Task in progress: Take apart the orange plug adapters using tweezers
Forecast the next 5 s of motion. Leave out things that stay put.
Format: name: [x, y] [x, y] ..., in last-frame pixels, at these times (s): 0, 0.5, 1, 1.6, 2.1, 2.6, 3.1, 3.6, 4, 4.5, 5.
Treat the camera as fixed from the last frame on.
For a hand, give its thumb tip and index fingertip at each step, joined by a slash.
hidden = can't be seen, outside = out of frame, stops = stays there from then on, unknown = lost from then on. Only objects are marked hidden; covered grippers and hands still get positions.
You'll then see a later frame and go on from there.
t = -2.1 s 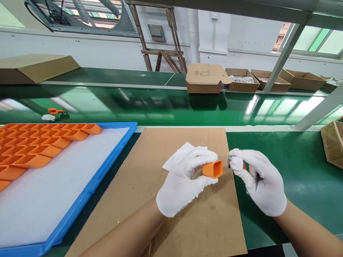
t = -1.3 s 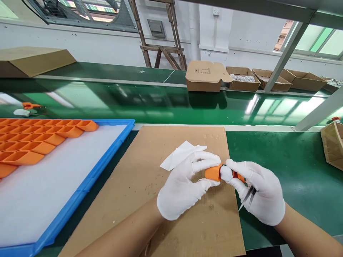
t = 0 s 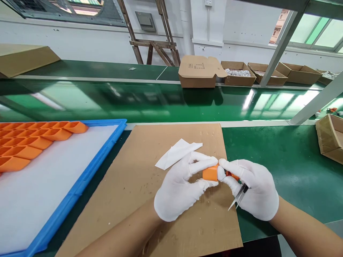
orange adapter shell: [211, 173] [213, 169] [214, 181] [214, 174] [214, 177] [214, 176] [213, 173] [217, 184] [215, 175] [212, 179] [206, 158]
circuit board with white pad and orange plug: [223, 173] [228, 174] [227, 186] [225, 179] [224, 177] [223, 177] [225, 179] [233, 194] [226, 189] [221, 194] [234, 158]
metal tweezers: [239, 196] [220, 204] [247, 169] [246, 170] [243, 178] [245, 176] [247, 174] [247, 172] [237, 167] [229, 173] [255, 153]
left hand: [209, 176]/[220, 164] [215, 174]/[219, 161] [220, 186]/[227, 173] [216, 175]/[224, 166] [216, 183]/[223, 166] [209, 176]/[222, 168] [212, 177]/[220, 163] [218, 185]/[227, 178] [217, 180]/[219, 162] [222, 181]/[222, 164] [212, 164]/[213, 150]
right hand: [228, 173]/[217, 163] [226, 179]/[217, 160] [220, 180]/[209, 180] [221, 172]/[217, 184] [224, 182]/[229, 199] [224, 180]/[231, 197] [222, 172]/[221, 175] [221, 188]/[218, 185] [215, 176]/[220, 182] [211, 177]/[218, 187] [233, 152]/[225, 148]

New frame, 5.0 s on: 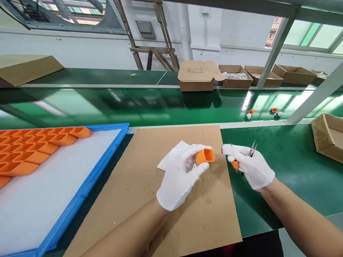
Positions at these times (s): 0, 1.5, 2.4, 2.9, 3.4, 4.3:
orange adapter shell: [205, 157] [213, 165] [208, 166] [208, 170] [211, 172] [214, 174]
circuit board with white pad and orange plug: [232, 157] [225, 162] [222, 168] [219, 169] [221, 172] [221, 179]
metal tweezers: [251, 151] [242, 174] [244, 185] [240, 189] [239, 194] [240, 167]
left hand: [210, 163]/[211, 149] [212, 168]/[221, 161] [206, 171]/[210, 159] [204, 172]/[212, 162] [201, 177]/[215, 164] [207, 178]/[221, 166]
right hand: [230, 151]/[223, 148] [225, 162]/[217, 150] [223, 174]/[219, 158] [223, 175]/[214, 161] [225, 174]/[212, 163] [216, 176]/[205, 166]

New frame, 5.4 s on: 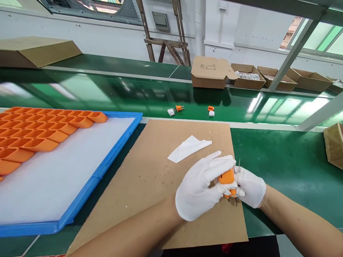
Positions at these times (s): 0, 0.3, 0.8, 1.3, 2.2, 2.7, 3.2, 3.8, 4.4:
orange adapter shell: [227, 176] [224, 168] [222, 161] [221, 159] [215, 159] [220, 165] [221, 163] [221, 165] [222, 168]
circuit board with white pad and orange plug: [230, 192] [233, 167] [234, 168] [230, 163] [241, 154] [238, 163] [242, 160] [234, 166] hidden
metal tweezers: [237, 170] [246, 170] [251, 161] [236, 178] [260, 163] [264, 180] [267, 176] [261, 183] hidden
left hand: [229, 178]/[237, 162] [215, 168]/[227, 158] [233, 170]/[235, 161] [229, 163]/[232, 159] [218, 166]/[220, 153] [224, 173]/[227, 157] [214, 165]/[224, 155] [217, 167]/[226, 157] [212, 168]/[229, 162]
right hand: [225, 174]/[226, 182] [230, 168]/[231, 172] [231, 161]/[232, 171] [233, 164]/[226, 146] [241, 159]/[239, 143] [238, 168]/[237, 151] [240, 167]/[243, 151] [237, 173]/[238, 158] unknown

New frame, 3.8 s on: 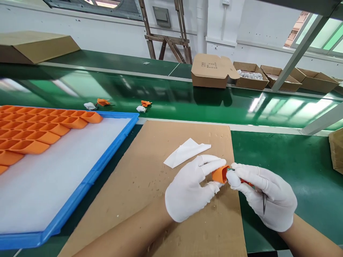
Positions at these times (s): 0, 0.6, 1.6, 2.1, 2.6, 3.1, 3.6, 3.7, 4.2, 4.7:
orange adapter shell: [220, 174] [221, 178] [219, 176] [224, 179] [226, 185] [225, 193] [220, 169] [221, 172] [216, 167] [217, 166]
circuit board with white pad and orange plug: [234, 178] hidden [235, 177] [234, 185] [240, 195] [233, 183] [228, 173] [229, 175] [222, 166] [223, 164]
metal tweezers: [264, 201] hidden [243, 212] [256, 175] [252, 180] [248, 182] [245, 184] [248, 186] [251, 171] [229, 173]
left hand: [216, 175]/[226, 166] [210, 177]/[229, 172] [219, 180]/[226, 167] [220, 180]/[232, 171] [228, 188]/[236, 176] [237, 195]/[242, 178] [216, 173]/[225, 160] [215, 177]/[227, 163] [206, 168]/[224, 158] [205, 167]/[226, 158]

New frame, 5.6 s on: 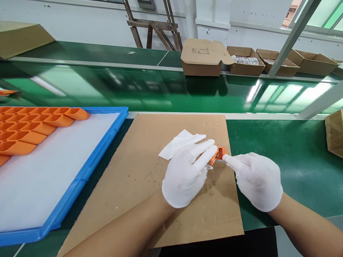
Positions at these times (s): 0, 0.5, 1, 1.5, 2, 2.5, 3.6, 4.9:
circuit board with white pad and orange plug: [219, 154] [219, 155] [219, 159] [218, 162] stops
metal tweezers: [222, 161] [221, 162] [222, 163] [222, 165] [222, 164] [223, 166] [223, 163] [247, 155]
left hand: [203, 155]/[220, 150] [200, 158]/[218, 148] [202, 162]/[224, 153] [204, 164]/[223, 155] [203, 164]/[223, 158] [202, 163]/[221, 158] [208, 162]/[220, 150] [214, 165]/[219, 152]
right hand: [245, 164]/[222, 158] [238, 164]/[220, 159] [243, 164]/[223, 160] [242, 166]/[225, 164] [244, 165]/[225, 162] [242, 165]/[226, 163] [241, 164]/[226, 161] [238, 152]/[233, 147]

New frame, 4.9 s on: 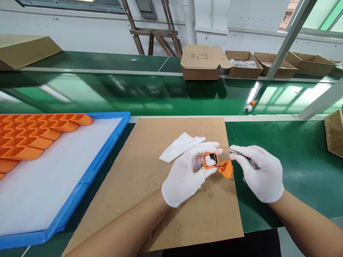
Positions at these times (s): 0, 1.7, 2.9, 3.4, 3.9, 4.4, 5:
orange adapter shell: [210, 161] [248, 110] stops
circuit board with white pad and orange plug: [217, 164] [247, 112] stops
metal tweezers: [244, 156] [220, 110] [226, 167] [238, 161] [243, 158] [242, 174] [241, 182]
orange adapter shell: hidden [83, 116] [202, 171] [203, 158] [202, 156] [200, 158] [200, 168]
circuit board with white pad and orange plug: [250, 106] hidden [217, 162] [224, 153] [227, 153] [224, 162] [222, 169]
left hand: [213, 167]/[217, 154] [87, 115]/[90, 121] [219, 154]/[211, 167] [211, 165]/[208, 150] [206, 161]/[209, 146] [204, 160]/[206, 146] [196, 164]/[214, 148]
right hand: [236, 153]/[230, 149] [218, 110]/[220, 106] [216, 169]/[210, 159] [228, 157]/[221, 142] [225, 159]/[225, 145] [228, 162]/[221, 150] [224, 168]/[220, 154]

